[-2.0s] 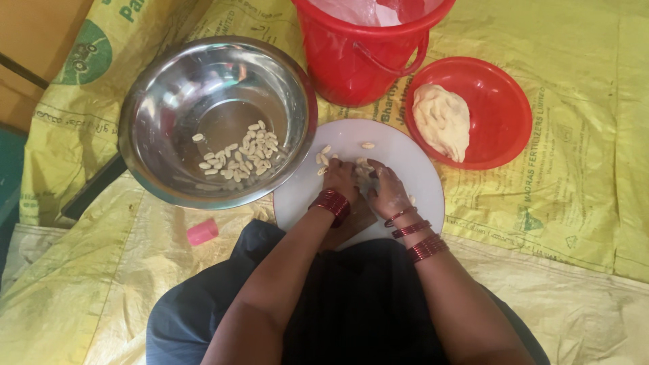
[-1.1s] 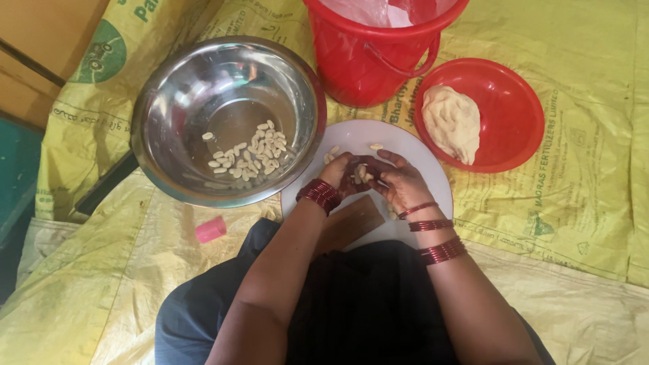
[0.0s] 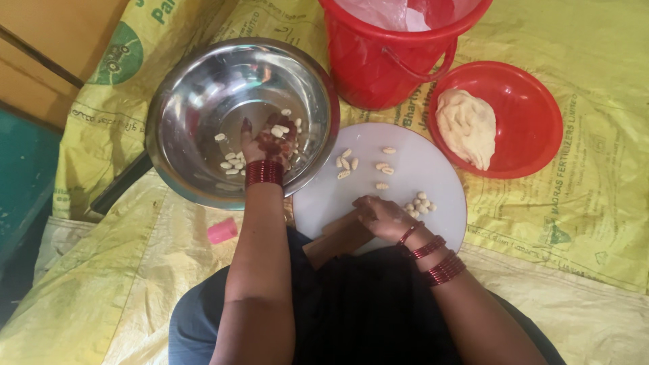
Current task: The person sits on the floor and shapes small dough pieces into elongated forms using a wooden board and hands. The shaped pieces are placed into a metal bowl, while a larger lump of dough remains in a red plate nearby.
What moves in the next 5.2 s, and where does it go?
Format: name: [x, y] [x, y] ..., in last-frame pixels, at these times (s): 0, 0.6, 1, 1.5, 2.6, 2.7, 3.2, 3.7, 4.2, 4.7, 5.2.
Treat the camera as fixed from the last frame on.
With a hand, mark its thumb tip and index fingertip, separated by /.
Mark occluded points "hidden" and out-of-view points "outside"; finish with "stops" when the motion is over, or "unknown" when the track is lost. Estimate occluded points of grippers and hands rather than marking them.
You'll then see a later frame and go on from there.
handful of shaped dough pieces: [279, 131] [287, 153] hidden hidden hidden hidden hidden hidden hidden hidden hidden
handful of shaped dough pieces: [384, 172] [384, 172] [384, 172] [384, 172] [384, 175] [380, 174] [372, 179] [325, 160] [219, 149] [231, 144] [225, 139]
left hand: [243, 118]/[277, 114] [283, 134]/[286, 133] [289, 140]/[293, 142] [308, 118]/[309, 112] [374, 173]/[381, 168] [372, 171]/[378, 164] [373, 162]/[379, 161] [329, 137]/[331, 135] [194, 127]/[202, 119] [208, 126]/[217, 123] [186, 120]/[197, 116]
right hand: [360, 218]/[355, 204] [361, 218]/[356, 203] [361, 218]/[357, 204] [359, 218]/[357, 204] [388, 194]/[384, 179] [388, 195]/[380, 176] [392, 188]/[389, 179] [381, 186]/[381, 170] [366, 219]/[362, 202] [363, 223]/[360, 210] [362, 228]/[360, 213]

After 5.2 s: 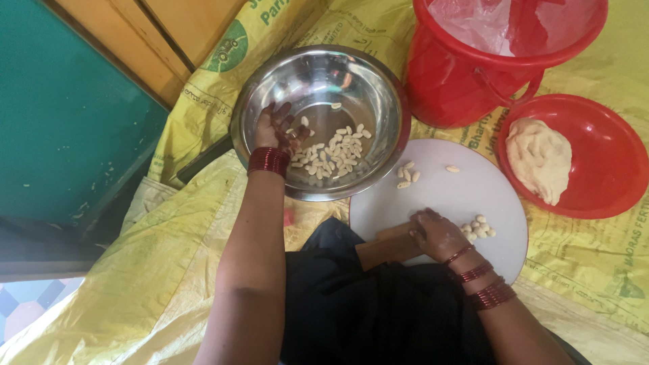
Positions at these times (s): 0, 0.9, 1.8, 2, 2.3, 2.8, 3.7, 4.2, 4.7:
handful of shaped dough pieces: [408, 175] [408, 175] [399, 178] [398, 179] [400, 186] [410, 182] [338, 132] [335, 131] hidden
left hand: [269, 105]/[276, 104] [272, 105]/[280, 104] [277, 99]/[284, 98] [273, 98]/[287, 99] [275, 97]/[289, 100] [275, 100]/[290, 100] [280, 102]/[296, 102] [283, 100]/[298, 100] [287, 99]/[301, 99]
right hand: [413, 233]/[413, 219] [445, 147]/[447, 154] [402, 186]/[395, 163] [402, 190]/[396, 172] [404, 193]/[400, 182] [415, 191]/[417, 181] [358, 112]/[340, 113] [363, 108]/[340, 113] [384, 100]/[358, 108]

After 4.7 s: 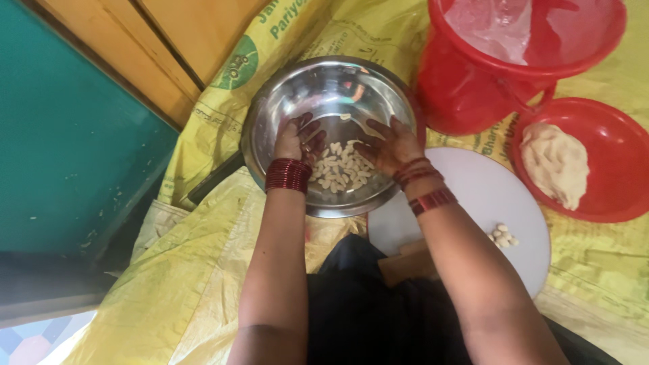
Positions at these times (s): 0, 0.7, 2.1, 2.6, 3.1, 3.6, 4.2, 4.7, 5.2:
wooden shaping board: [408, 264] [408, 264] [457, 245] [463, 243] [462, 234] [461, 264] [469, 300] stops
left hand: [295, 119]/[308, 117] [372, 147]/[380, 142] [440, 262]/[424, 220] [454, 258]/[434, 221] [447, 254]/[448, 226] [442, 268]/[442, 249] [381, 275]/[369, 261] [350, 244]/[336, 240] [360, 245]/[349, 238]
right hand: [393, 116]/[366, 123] [601, 215]/[573, 208] [540, 223]/[539, 216] [509, 216]/[510, 208] [505, 219]/[506, 212] [514, 226]/[514, 218] [533, 242]/[534, 234] [525, 243]/[523, 233] [472, 330]/[464, 318]

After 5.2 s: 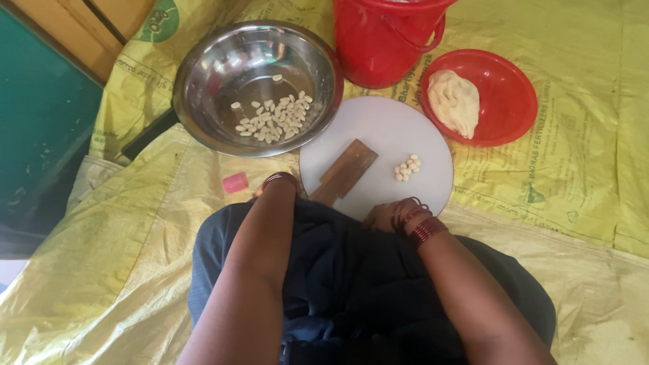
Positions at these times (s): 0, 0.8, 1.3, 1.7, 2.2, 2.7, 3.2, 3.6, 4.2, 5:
wooden shaping board: [345, 172] [345, 172] [354, 160] [356, 156] [355, 149] [355, 142] [357, 149] [358, 148] [361, 152] [362, 161]
small dough piece: hidden hidden [384, 174] [375, 167] [360, 164] [362, 154] [361, 148] [377, 134] stops
small dough piece: hidden hidden hidden hidden hidden hidden hidden hidden [414, 159] [415, 145]
left hand: [288, 189]/[278, 186] [305, 202]/[295, 198] [358, 199]/[341, 165] [367, 206]/[343, 157] [365, 204]/[340, 155] [364, 202]/[340, 155] [365, 202]/[340, 151] [366, 200]/[340, 150] [356, 194]/[345, 148] [350, 187]/[347, 155]
right hand: [371, 231]/[368, 227] [377, 211]/[374, 209] [383, 181]/[383, 171] [375, 170]/[376, 164] [359, 170]/[367, 158] [362, 154]/[371, 150] [375, 160]/[360, 159] [404, 156]/[391, 137] [419, 167]/[412, 154] [416, 150]/[416, 142]

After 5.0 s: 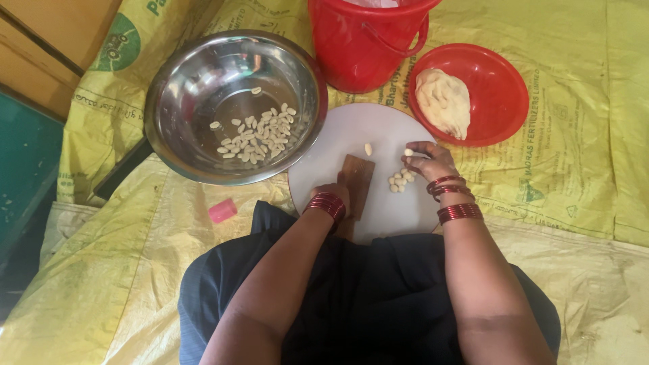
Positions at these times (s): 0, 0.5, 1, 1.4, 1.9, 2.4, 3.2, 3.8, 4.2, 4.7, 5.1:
small dough piece: [408, 152] [388, 154] [351, 182] [350, 178] [360, 162] [360, 155] [360, 134] stops
small dough piece: hidden hidden hidden hidden hidden hidden [414, 170] [350, 183] [349, 179] [353, 170] [357, 160]
left hand: [345, 203]/[338, 168] [345, 207]/[344, 167] [343, 203]/[343, 178] [350, 212]/[339, 164] [346, 209]/[338, 167] [344, 206]/[340, 164] [342, 207]/[340, 165] [350, 213]/[338, 163] [342, 206]/[336, 169] [339, 199]/[336, 194] [346, 211]/[337, 193]
right hand: [410, 158]/[408, 148] [389, 158]/[387, 151] [351, 187]/[362, 174] [350, 182]/[368, 159] [368, 160]/[371, 160] [360, 161]/[364, 154] [416, 174]/[413, 168] [350, 189]/[355, 178] [358, 173]/[369, 171] [369, 157]/[370, 159] [359, 166]/[364, 162]

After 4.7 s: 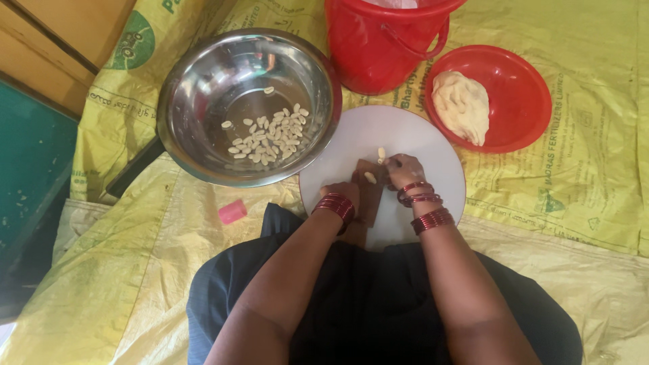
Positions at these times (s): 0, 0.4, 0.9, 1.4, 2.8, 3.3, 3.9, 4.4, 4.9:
small dough piece: [370, 177] [375, 168] [380, 155] stops
small dough piece: hidden hidden hidden hidden [369, 190] [373, 178] [384, 167] [387, 153] [387, 153]
left hand: [353, 203]/[350, 198] [360, 216]/[350, 198] [361, 217]/[352, 170] [354, 212]/[355, 172] [365, 220]/[356, 169] [366, 218]/[357, 175] [369, 218]/[357, 175] [366, 223]/[354, 186] [364, 214]/[358, 169]
right hand: [386, 162]/[386, 163] [374, 171]/[380, 166] [407, 165]/[400, 161] [406, 162]/[395, 154] [370, 192]/[374, 182] [374, 174]/[391, 167] [380, 172]/[386, 161] [429, 167]/[430, 163] [420, 168]/[420, 168]

